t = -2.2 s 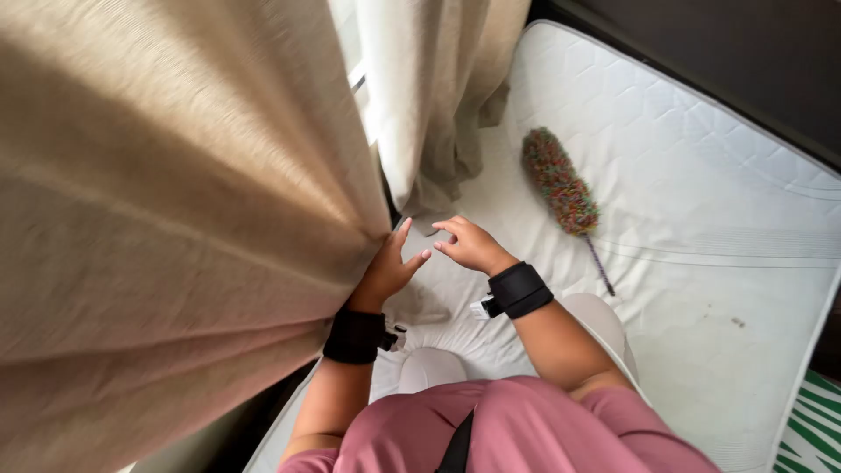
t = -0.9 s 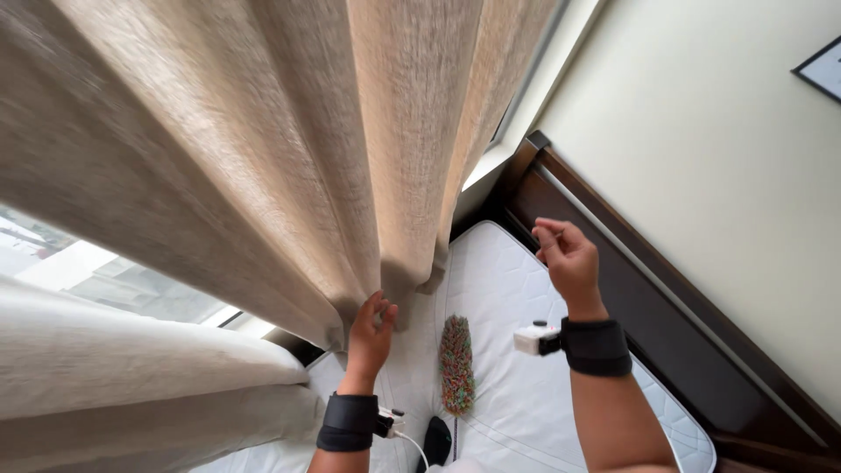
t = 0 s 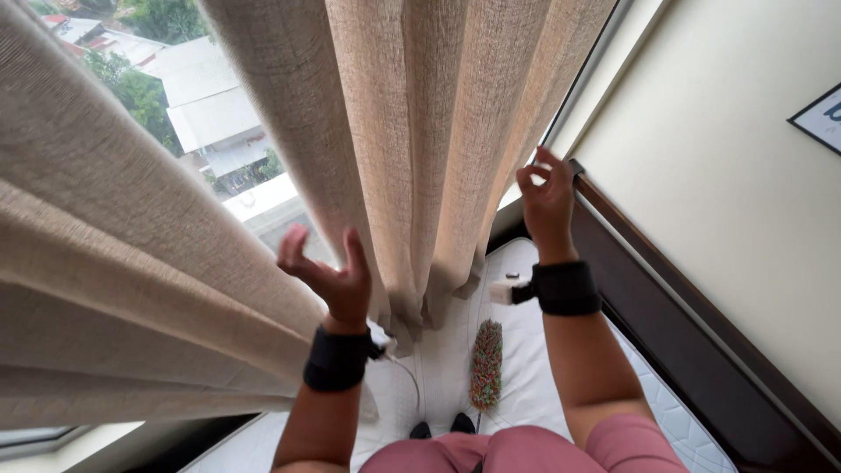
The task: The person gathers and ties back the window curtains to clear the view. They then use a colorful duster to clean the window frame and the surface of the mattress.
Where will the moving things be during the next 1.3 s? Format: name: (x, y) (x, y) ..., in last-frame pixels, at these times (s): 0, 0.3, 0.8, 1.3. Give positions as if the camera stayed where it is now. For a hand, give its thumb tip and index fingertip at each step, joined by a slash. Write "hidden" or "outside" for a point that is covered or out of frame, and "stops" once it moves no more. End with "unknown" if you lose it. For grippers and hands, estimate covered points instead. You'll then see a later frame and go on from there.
beige linen curtain panel: (407, 125) (403, 134) (427, 146) (440, 144)
left hand: (353, 232)/(313, 227) (348, 172)/(261, 152) (414, 147)/(414, 116) (420, 146)/(432, 117)
right hand: (519, 171)/(537, 151) (486, 147)/(498, 121) (411, 130)/(417, 100) (411, 118)/(411, 69)

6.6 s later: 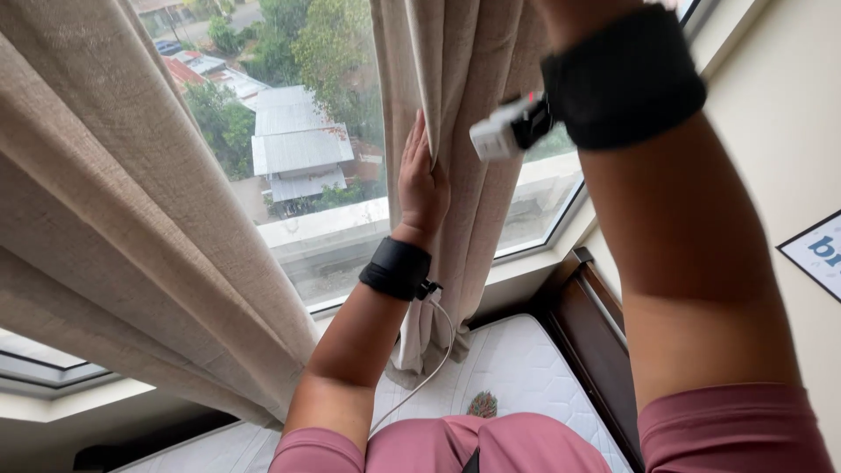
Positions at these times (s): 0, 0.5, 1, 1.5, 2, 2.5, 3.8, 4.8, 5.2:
beige linen curtain panel: (457, 131) (468, 139) (485, 165) (473, 198) (447, 206) (442, 211) (450, 227) (443, 224) (441, 229)
left hand: (428, 152)/(428, 119) (429, 155)/(430, 116) (472, 199)/(431, 155) (475, 202)/(456, 174) (418, 205)/(397, 176) (411, 243)/(417, 228) (430, 277)/(422, 271) (443, 293)/(444, 287) (454, 295)/(449, 282)

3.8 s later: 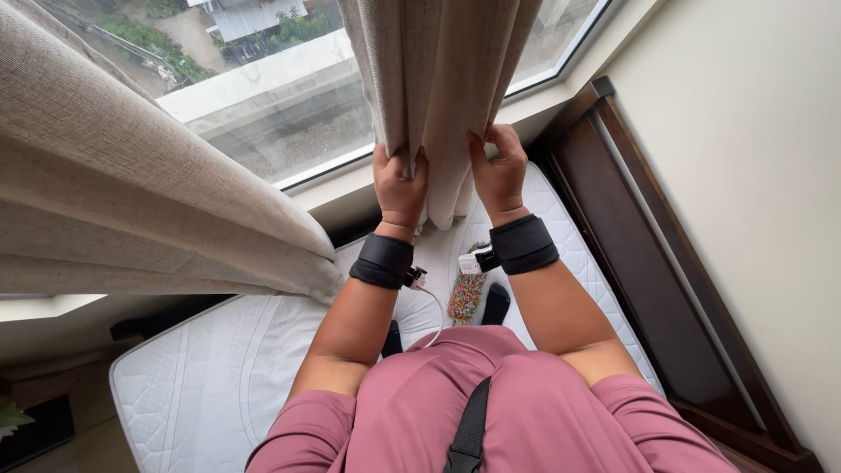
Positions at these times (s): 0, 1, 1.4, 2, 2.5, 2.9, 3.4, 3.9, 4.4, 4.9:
beige linen curtain panel: (440, 85) (431, 83) (428, 88) (426, 87) (424, 89) (419, 90) (486, 94) (449, 76) (473, 31) (514, 13)
left hand: (421, 152)/(412, 145) (437, 169)/(438, 162) (448, 169)/(441, 154) (439, 163)/(435, 159) (443, 161)/(432, 141) (441, 158)/(436, 150) (463, 173)/(474, 158) (463, 155)/(457, 131) (492, 146)/(487, 128) (528, 134)/(529, 119)
right hand: (472, 135)/(477, 129) (451, 158)/(452, 146) (449, 162)/(446, 151) (454, 169)/(448, 149) (450, 176)/(449, 141) (454, 186)/(443, 147) (478, 194)/(489, 136) (506, 145)/(516, 120) (449, 36)/outside (535, 12)/outside

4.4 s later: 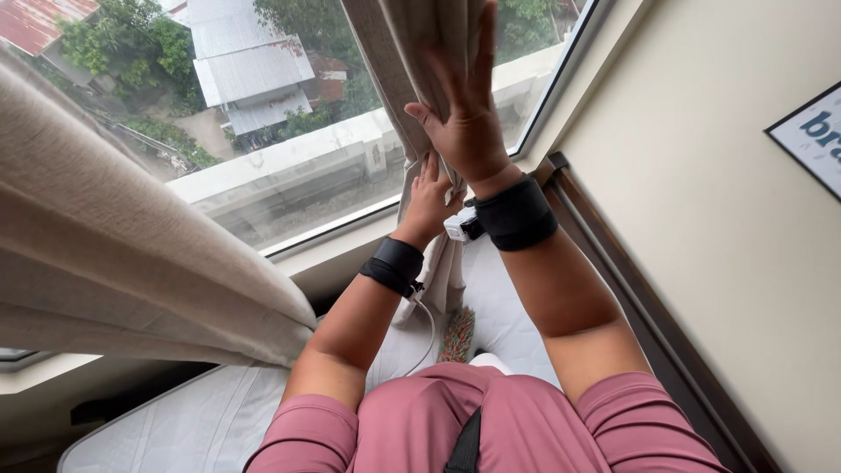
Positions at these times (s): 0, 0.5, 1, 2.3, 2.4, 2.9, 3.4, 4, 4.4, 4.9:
beige linen curtain panel: (434, 99) (471, 81) (480, 86) (456, 132) (457, 132) (464, 142) (498, 110) (569, 52) (550, 67) (459, 129)
left hand: (462, 195)/(457, 178) (496, 182)/(496, 169) (489, 181)/(488, 165) (471, 203)/(469, 184) (473, 203)/(469, 188) (478, 209)/(475, 199) (488, 174)/(471, 145) (576, 105)/(586, 48) (549, 120)/(552, 68) (433, 130)/(434, 131)
right hand: (408, 106)/(439, 46) (487, 82)/(459, 63) (491, 106)/(476, 87) (456, 208)/(454, 184) (456, 208)/(456, 183) (473, 200)/(472, 178) (489, 216)/(490, 195) (536, 166)/(534, 155) (527, 176)/(524, 164) (460, 217)/(449, 204)

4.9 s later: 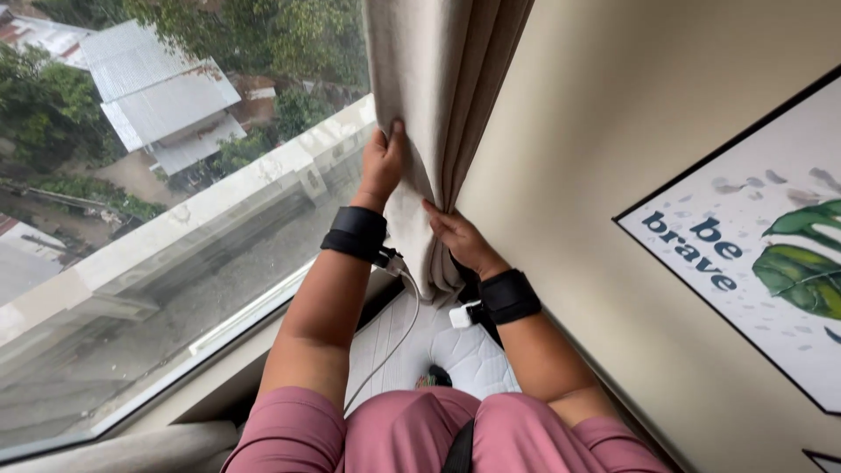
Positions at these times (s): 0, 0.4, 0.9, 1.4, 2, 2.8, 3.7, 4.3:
beige linen curtain panel: (431, 125) (372, 144) (443, 134) (487, 124) (437, 135) (440, 158) (417, 181) (384, 184)
left hand: (403, 126)/(405, 126) (323, 138)/(328, 126) (383, 153)/(359, 131) (385, 159)/(372, 144) (410, 159)/(389, 135) (425, 204)/(417, 177) (386, 218)/(385, 202) (347, 204)/(350, 195)
right hand: (431, 222)/(421, 206) (376, 239)/(364, 221) (456, 170)/(456, 152) (509, 105)/(508, 95) (455, 183)/(456, 169) (435, 225)/(434, 206) (439, 233)/(441, 227) (401, 235)/(403, 235)

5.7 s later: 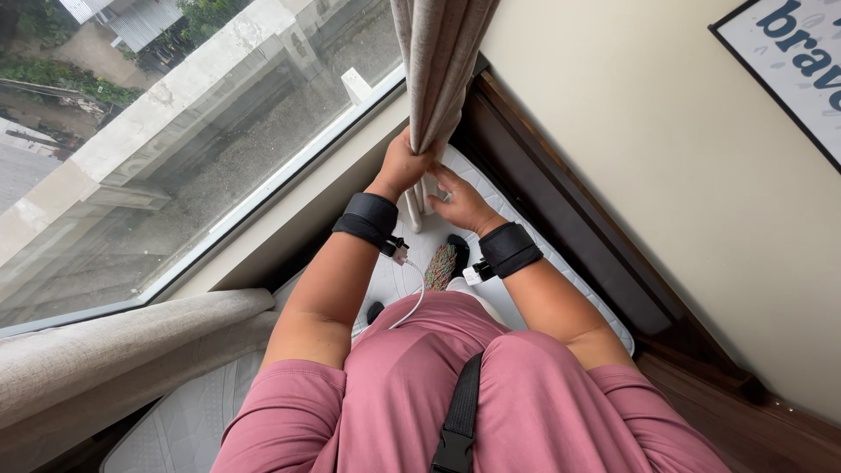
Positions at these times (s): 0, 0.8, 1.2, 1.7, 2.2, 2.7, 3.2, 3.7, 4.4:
beige linen curtain panel: (436, 85) (438, 83) (438, 85) (435, 95) (434, 107) (472, 70) (466, 70) (446, 77) (434, 76)
left hand: (444, 148)/(436, 123) (443, 153)/(432, 130) (440, 149)/(435, 134) (416, 148)/(428, 128) (408, 144)/(412, 131) (458, 166)/(471, 111) (472, 170)/(481, 122) (466, 118)/(464, 76) (429, 106)/(435, 99)
right hand: (427, 199)/(424, 160) (445, 169)/(453, 145) (433, 205)/(423, 207) (482, 147)/(453, 140) (578, 106)/(569, 90) (480, 102)/(466, 87) (446, 118)/(434, 85) (474, 150)/(500, 100) (462, 143)/(451, 134)

